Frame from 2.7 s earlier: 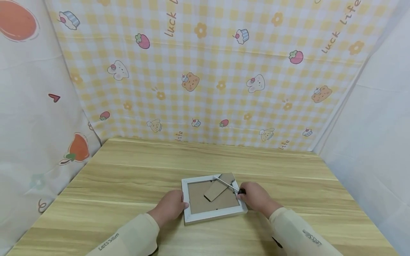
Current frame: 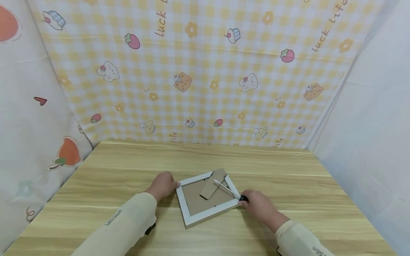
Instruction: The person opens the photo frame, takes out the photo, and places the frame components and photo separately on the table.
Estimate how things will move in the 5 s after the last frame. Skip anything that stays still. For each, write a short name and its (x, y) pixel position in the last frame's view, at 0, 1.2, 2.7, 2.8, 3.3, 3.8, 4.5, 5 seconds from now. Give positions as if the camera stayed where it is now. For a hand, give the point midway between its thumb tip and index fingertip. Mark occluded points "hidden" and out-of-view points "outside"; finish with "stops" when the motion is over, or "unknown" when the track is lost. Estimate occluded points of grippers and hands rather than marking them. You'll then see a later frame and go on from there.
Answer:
screwdriver with black and yellow handle: (238, 196) (237, 195) (236, 183) (236, 183) (237, 184) (232, 199) (229, 199) (229, 197)
left hand: (172, 188) (173, 189) (172, 196) (173, 197) (174, 195) (178, 189) (180, 189) (180, 191)
right hand: (238, 204) (238, 202) (237, 190) (236, 190) (237, 193) (232, 208) (226, 209) (227, 205)

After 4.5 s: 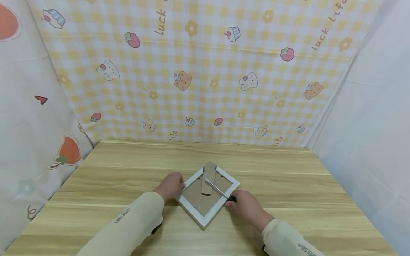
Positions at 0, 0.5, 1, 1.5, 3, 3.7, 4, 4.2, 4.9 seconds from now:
screwdriver with black and yellow handle: (229, 197) (229, 195) (230, 193) (229, 191) (229, 184) (230, 184) (230, 184) (230, 184) (231, 187)
left hand: (180, 187) (181, 190) (180, 193) (181, 196) (185, 204) (186, 205) (186, 205) (186, 205) (185, 193)
right hand: (226, 207) (227, 204) (228, 201) (228, 199) (229, 193) (229, 192) (229, 192) (229, 192) (232, 195)

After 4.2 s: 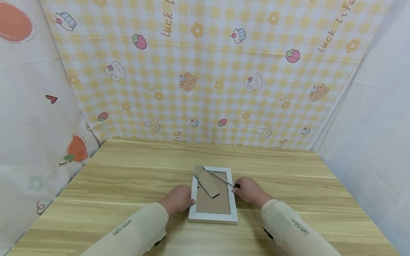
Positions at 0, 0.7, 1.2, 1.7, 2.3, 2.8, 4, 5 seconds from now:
screwdriver with black and yellow handle: (233, 185) (234, 188) (228, 188) (225, 188) (224, 188) (223, 189) (224, 185) (204, 179)
left hand: (189, 204) (188, 192) (189, 195) (189, 194) (190, 192) stops
right hand: (232, 193) (235, 196) (231, 195) (228, 194) (226, 194) (226, 195) (227, 191) (209, 177)

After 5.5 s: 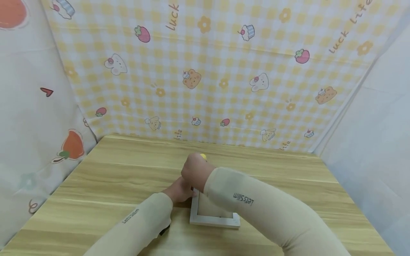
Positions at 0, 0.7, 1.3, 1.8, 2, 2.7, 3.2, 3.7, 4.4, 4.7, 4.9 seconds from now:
white photo frame with cardboard back: (213, 206) (215, 197) stops
screwdriver with black and yellow handle: (203, 156) (206, 182) (238, 188) (236, 197) (235, 196) (233, 194) (232, 191) (230, 189) (231, 188) (235, 191) (238, 196)
right hand: (196, 179) (212, 180) (238, 197) (235, 206) (234, 206) (232, 203) (231, 200) (230, 198) (231, 197) (234, 201) (237, 206)

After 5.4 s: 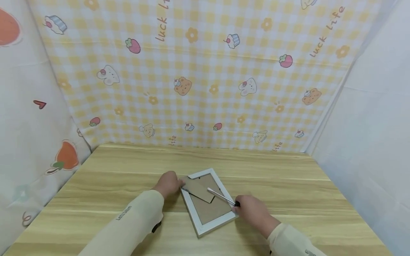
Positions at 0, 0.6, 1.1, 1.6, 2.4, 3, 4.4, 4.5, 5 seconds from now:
screwdriver with black and yellow handle: (233, 203) (231, 201) (232, 197) (232, 194) (231, 191) (239, 194) (237, 198) (237, 198) (236, 194)
left hand: (177, 186) (177, 185) (175, 188) (174, 193) (174, 200) (176, 193) (177, 198) (177, 199) (178, 203)
right hand: (233, 212) (231, 209) (232, 206) (232, 203) (232, 198) (239, 203) (238, 206) (237, 206) (236, 201)

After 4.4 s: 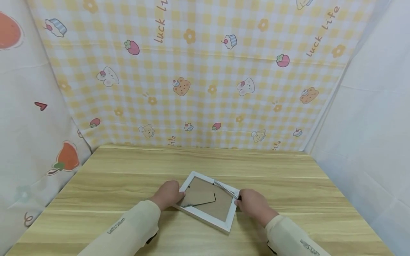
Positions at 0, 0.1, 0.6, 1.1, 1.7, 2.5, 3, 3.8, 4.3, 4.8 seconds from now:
screwdriver with black and yellow handle: (236, 196) (237, 196) (235, 192) (234, 189) (236, 194) (235, 199) (234, 198) (235, 198) (227, 195) (216, 194)
right hand: (237, 204) (237, 204) (235, 200) (234, 196) (236, 203) (234, 208) (234, 207) (233, 207) (227, 204) (217, 201)

